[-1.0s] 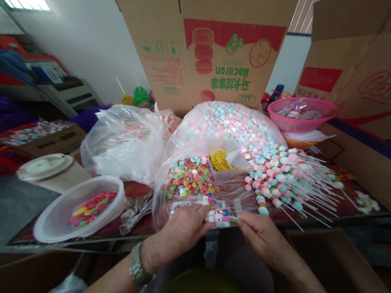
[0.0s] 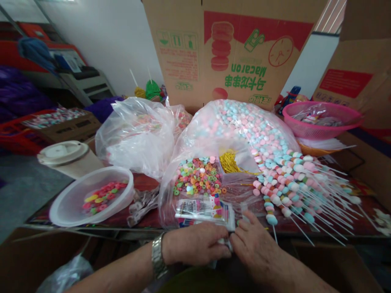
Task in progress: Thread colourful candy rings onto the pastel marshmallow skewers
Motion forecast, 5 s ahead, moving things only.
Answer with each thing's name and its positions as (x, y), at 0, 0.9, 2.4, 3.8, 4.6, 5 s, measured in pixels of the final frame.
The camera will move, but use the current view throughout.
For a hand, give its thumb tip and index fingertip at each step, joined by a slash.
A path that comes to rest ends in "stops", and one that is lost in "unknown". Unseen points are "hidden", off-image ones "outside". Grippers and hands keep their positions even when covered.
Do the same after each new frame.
wrapped marshmallow skewer: (222, 243) (203, 205) (211, 217) hidden hidden hidden
clear printed candy wrapper: hidden hidden hidden (212, 209) (250, 239) (244, 234)
left hand: (230, 251)/(227, 255) (208, 198)/(208, 206) (220, 216)/(207, 203) (209, 198)/(207, 202) (249, 238)/(242, 244) (240, 232)/(235, 240)
right hand: (233, 247)/(230, 250) (247, 156)/(245, 161) (229, 224)/(226, 234) (291, 241)/(288, 231) (252, 243)/(253, 251) (256, 227)/(256, 245)

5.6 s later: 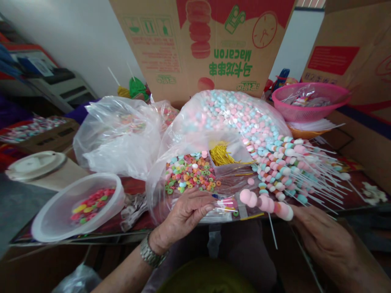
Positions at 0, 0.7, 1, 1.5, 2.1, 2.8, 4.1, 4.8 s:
pink and white marshmallow skewer: (267, 204) (259, 221) (240, 206) (206, 206) (204, 197) stops
clear printed candy wrapper: (220, 204) (227, 215) (223, 195) (202, 200) (204, 197) (206, 195) (206, 199) (206, 198)
left hand: (210, 207)/(218, 204) (222, 213)/(229, 210) (213, 190)/(192, 164) (200, 176)/(204, 184) (199, 178)/(202, 186) (201, 181)/(207, 181) (202, 180)/(208, 192) (211, 185)/(215, 196)
right hand: (297, 221)/(285, 211) (296, 232)/(280, 223) (255, 226)/(252, 234) (228, 235)/(227, 250) (231, 225)/(228, 235) (233, 230)/(233, 245) (236, 229)/(231, 236) (231, 232)/(224, 230)

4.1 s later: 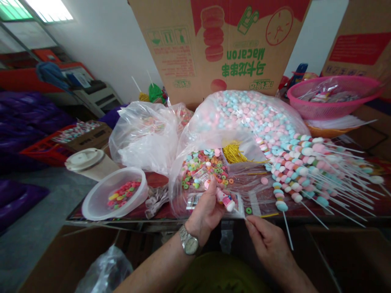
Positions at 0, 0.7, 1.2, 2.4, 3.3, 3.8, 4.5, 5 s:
left hand: (216, 175)/(221, 187) (223, 180)/(228, 191) (212, 171)/(216, 171) (216, 171)/(220, 174) (212, 171)/(222, 181) (222, 182)/(231, 190) (228, 204)/(225, 199) (220, 197)/(220, 193)
right hand: (248, 223)/(244, 230) (243, 225)/(236, 223) (237, 223)/(236, 236) (244, 219)/(244, 233) (247, 225)/(241, 229) (243, 217)/(240, 226) (243, 215)/(238, 220) (237, 213)/(233, 213)

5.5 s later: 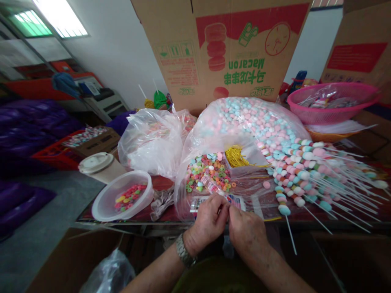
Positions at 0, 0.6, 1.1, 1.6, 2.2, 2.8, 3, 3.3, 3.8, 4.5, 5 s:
pink and white marshmallow skewer: (219, 193) (228, 206) (226, 214) (215, 242) (229, 217) (210, 196) (209, 198) (210, 203) (211, 202) (220, 203) (211, 231)
clear printed candy wrapper: (219, 193) (228, 206) (228, 212) (215, 242) (229, 217) (210, 196) (209, 198) (210, 203) (211, 202) (221, 201) (211, 231)
gold twist tie: hidden hidden hidden hidden hidden (238, 150) (241, 147) (242, 152) (242, 156) (224, 196) (222, 209)
left hand: (228, 207)/(229, 212) (238, 217)/(239, 215) (236, 221)/(234, 229) (236, 227)/(227, 234) (228, 219)/(233, 221) (214, 189)/(214, 194) (214, 188)/(214, 192) (214, 190)/(212, 193) (214, 189)/(214, 191) (223, 201)/(229, 205) (220, 215)/(230, 203)
right hand: (236, 214)/(231, 217) (247, 198)/(246, 207) (236, 211)/(236, 222) (236, 227)/(219, 215) (237, 205)/(242, 227) (239, 152)/(242, 158) (242, 150)/(242, 156) (244, 155)/(245, 160) (239, 163)/(240, 167) (223, 200)/(225, 208) (222, 216)/(226, 228)

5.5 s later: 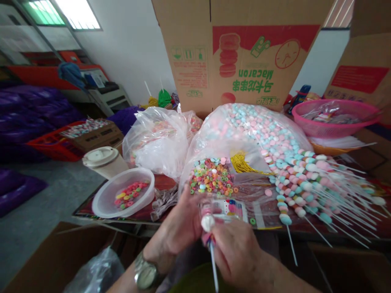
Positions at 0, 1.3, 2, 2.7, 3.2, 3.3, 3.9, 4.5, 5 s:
blue and pink marshmallow skewer: (283, 209) (283, 209) (283, 209) (283, 209) (283, 209) (282, 205) (285, 208) (274, 209) (268, 213)
clear printed candy wrapper: hidden (227, 207) (235, 206) (248, 230) (248, 219) (251, 213) (248, 217) stops
pink marshmallow: (268, 192) (268, 192) (268, 192) (268, 192) (268, 192) (268, 192) (269, 185) (260, 189) (257, 198)
left hand: (174, 178)/(202, 181) (222, 201)/(223, 203) (226, 202)/(226, 187) (239, 214)/(236, 219) (245, 218)/(238, 225) (248, 210)/(238, 218) (275, 186)/(270, 192) (268, 185)/(264, 201) (268, 195)/(261, 203)

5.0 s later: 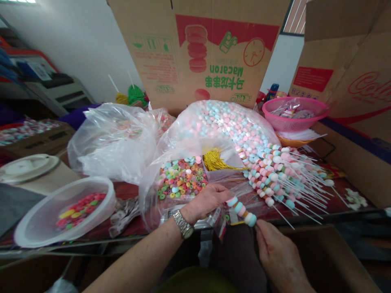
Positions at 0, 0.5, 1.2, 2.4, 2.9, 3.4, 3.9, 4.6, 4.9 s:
blue and pink marshmallow skewer: (241, 211) (250, 195) (226, 190) (247, 213) (244, 219) (221, 212) (206, 202) (194, 199) (195, 205)
clear printed candy wrapper: (221, 223) (208, 211) (208, 214) (211, 205) (212, 209) (210, 203) (204, 198) (197, 198) (199, 205)
pink marshmallow: (229, 198) (252, 175) (227, 170) (231, 201) (226, 211) hidden hidden hidden hidden
left hand: (237, 194)/(231, 203) (215, 193)/(211, 191) (209, 200)/(205, 195) (197, 201)/(201, 203) (202, 203)/(208, 206) (214, 196)/(215, 190) (202, 172)/(205, 175) (196, 179)/(201, 193) (182, 175)/(188, 189)
right hand: (259, 229)/(251, 230) (238, 214)/(236, 217) (213, 211)/(214, 217) (266, 230)/(255, 225) (267, 233)/(256, 229) (235, 230)/(237, 245) (220, 226)/(220, 239) (223, 228)/(218, 234) (231, 230)/(225, 229)

